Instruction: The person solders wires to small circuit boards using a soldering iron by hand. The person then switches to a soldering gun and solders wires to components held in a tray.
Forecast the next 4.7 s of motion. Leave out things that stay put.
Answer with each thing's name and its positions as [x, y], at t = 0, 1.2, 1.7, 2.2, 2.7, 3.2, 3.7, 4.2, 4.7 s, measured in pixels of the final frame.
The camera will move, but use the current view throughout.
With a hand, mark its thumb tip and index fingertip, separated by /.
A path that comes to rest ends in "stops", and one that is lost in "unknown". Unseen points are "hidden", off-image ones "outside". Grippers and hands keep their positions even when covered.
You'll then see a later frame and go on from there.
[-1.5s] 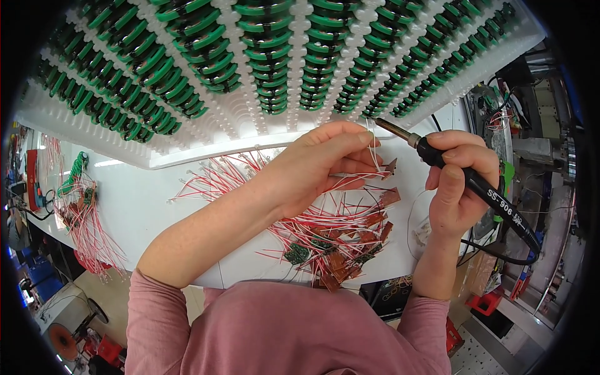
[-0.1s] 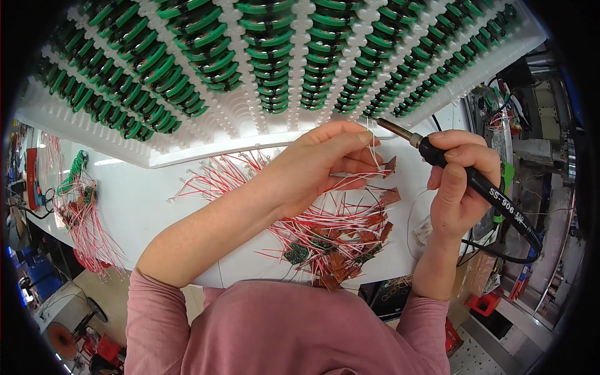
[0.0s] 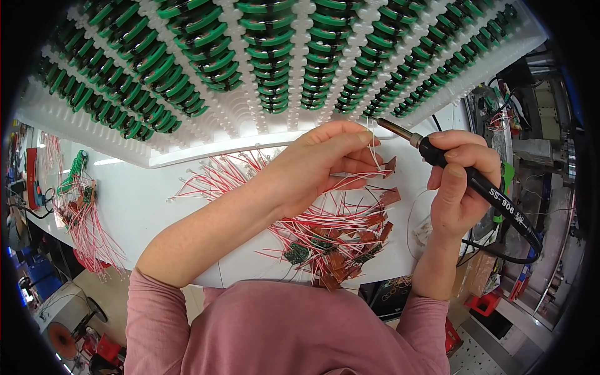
black soldering iron: [452, 165] [451, 167] [452, 163] [454, 163] [455, 167] [457, 167] [471, 179] [479, 182] [520, 206]
small circuit board with red and white wires: [349, 182] [350, 184] [349, 185] [348, 186] [350, 188] [350, 189] [350, 190] [350, 192] [387, 202]
round green speaker: [372, 113] [372, 113] [372, 113] [372, 113] [372, 113] [372, 113] [372, 113] [372, 113] [386, 132]
left hand: [367, 135]/[372, 141] [365, 137]/[370, 143] [365, 139]/[371, 144] [366, 139]/[371, 147] [367, 141]/[371, 149] [365, 143]/[372, 150] [366, 145]/[373, 152] [377, 145]/[382, 153] [413, 177]/[412, 175]
right hand: [450, 169]/[455, 152] [459, 170]/[455, 157] [463, 164]/[457, 154] [460, 165]/[462, 153] [464, 173]/[460, 155] [466, 173]/[462, 155] [486, 188]/[480, 166] [495, 185]/[485, 167] [544, 220]/[527, 195]

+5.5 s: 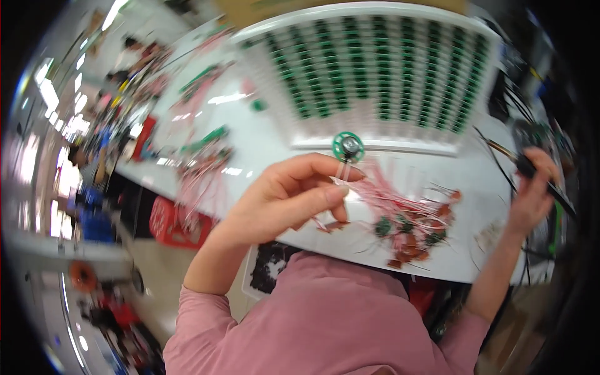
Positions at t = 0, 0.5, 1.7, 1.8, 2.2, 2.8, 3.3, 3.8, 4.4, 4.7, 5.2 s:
black soldering iron: [531, 170] [502, 192] [525, 163] [523, 160] [489, 125] [513, 207] [511, 282] [511, 274] [510, 268] [515, 278] [518, 286]
small circuit board with red and white wires: [333, 226] [193, 167] [217, 128] [217, 128] [217, 128] hidden hidden hidden hidden hidden hidden
round green speaker: [348, 147] [204, 145] [224, 125] stops
small circuit board with red and white wires: hidden hidden hidden hidden hidden hidden hidden [437, 168] [455, 137] [461, 139] [430, 138]
small brown circuit board with wires: hidden hidden hidden hidden hidden hidden hidden [436, 182] [467, 163] stops
left hand: [338, 190]/[350, 179] [189, 171]/[193, 168] [260, 90]/[270, 83] [263, 90]/[272, 83] [269, 93]/[275, 86] [269, 127]/[272, 115] [468, 205]/[461, 192] [425, 179]/[429, 172] [449, 174]/[443, 165] [456, 153]/[453, 142] [454, 150]/[460, 145]
right hand: [546, 173]/[539, 166] [519, 195]/[508, 177] [544, 171]/[534, 157] [542, 170]/[532, 157] [512, 136]/[500, 129] [531, 227]/[520, 213] [515, 292]/[510, 283] [514, 287]/[510, 274] [514, 283]/[510, 272] [516, 292]/[512, 280] [516, 297]/[513, 286]

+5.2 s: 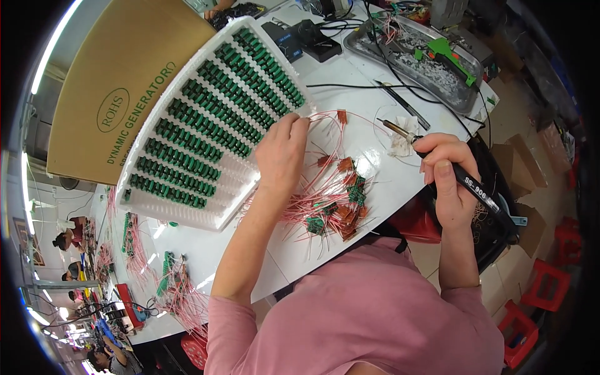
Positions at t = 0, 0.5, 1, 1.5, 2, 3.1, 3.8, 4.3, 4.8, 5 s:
black soldering iron: [433, 155] [430, 190] [280, 234] [253, 222] [226, 222] [231, 220] [219, 230] [210, 239] [168, 262] [133, 244]
small circuit board with red and white wires: [255, 153] [175, 230] [203, 258] [229, 281] [209, 276] [215, 266] [210, 272] [179, 288] [160, 298] [151, 281]
left hand: [299, 131]/[300, 123] [170, 237]/[156, 225] [238, 279]/[243, 264] [244, 279]/[239, 261] [233, 264]/[237, 253] [239, 253]/[240, 244] [234, 260]/[221, 250] [223, 268]/[223, 260] [169, 286]/[170, 280] [146, 264]/[151, 259]
right hand: [441, 163]/[430, 159] [435, 251]/[427, 204] [278, 278]/[279, 249] [255, 260]/[256, 253] [236, 263]/[232, 242] [236, 247]/[227, 238] [230, 259]/[221, 254] [220, 265]/[212, 258] [176, 279]/[171, 262] [130, 264]/[139, 243]

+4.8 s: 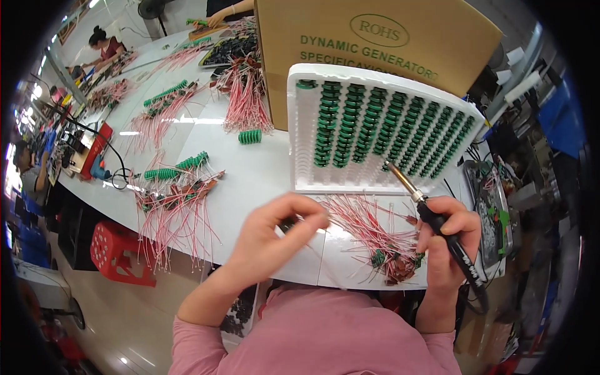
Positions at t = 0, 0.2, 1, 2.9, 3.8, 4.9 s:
black soldering iron: [436, 222] [422, 171] [391, 77] [424, 95] [438, 107] [379, 67]
small circuit board with red and white wires: [289, 223] [281, 192] [311, 130] hidden hidden [320, 130]
left hand: [321, 222]/[325, 217] [293, 167]/[300, 167] [308, 106]/[313, 102] [294, 120]/[294, 117] [303, 144]/[308, 133] [294, 96]/[304, 100]
right hand: [428, 241]/[444, 227] [435, 193]/[432, 181] [410, 65]/[413, 70] [440, 89]/[438, 84] [454, 107]/[452, 102] [413, 56]/[391, 54]

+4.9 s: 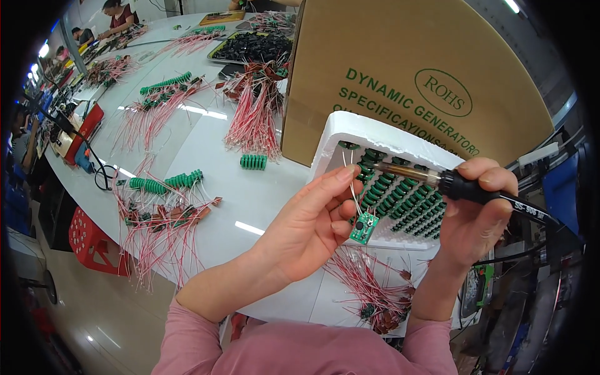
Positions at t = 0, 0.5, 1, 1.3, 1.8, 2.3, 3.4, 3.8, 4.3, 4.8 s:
black soldering iron: [468, 189] [456, 170] [446, 167] [444, 165] [443, 165] [442, 165] [441, 163] stops
small circuit board with red and white wires: [364, 228] [373, 223] [364, 220] [368, 217] [369, 213] stops
left hand: [342, 172]/[350, 174] [342, 166]/[354, 170] [337, 163]/[350, 165] stops
right hand: [514, 213]/[484, 172] [497, 187]/[468, 156] [483, 182]/[460, 154] [478, 181]/[458, 152] unknown

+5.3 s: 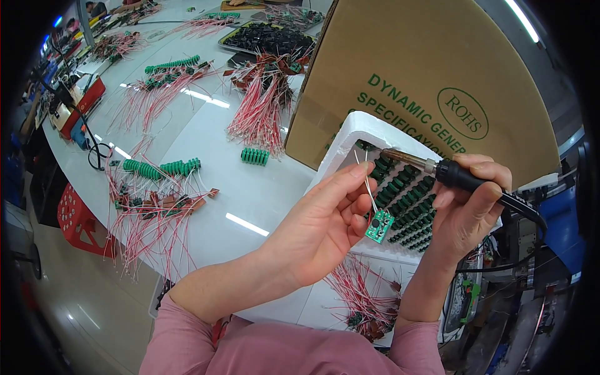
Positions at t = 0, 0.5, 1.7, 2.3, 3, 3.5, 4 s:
small circuit board with red and white wires: [379, 226] [381, 223] [385, 219] [388, 216] [392, 210] [395, 207] [397, 204]
left hand: [354, 168]/[363, 171] [357, 166]/[363, 173] [360, 164]/[366, 171] [362, 163]/[369, 169] [364, 160]/[370, 163] stops
right hand: [500, 194]/[477, 165] [494, 190]/[474, 163] [490, 175]/[475, 160] [491, 176]/[476, 163] [489, 171]/[476, 163] [491, 173]/[477, 164] [488, 170]/[474, 161]

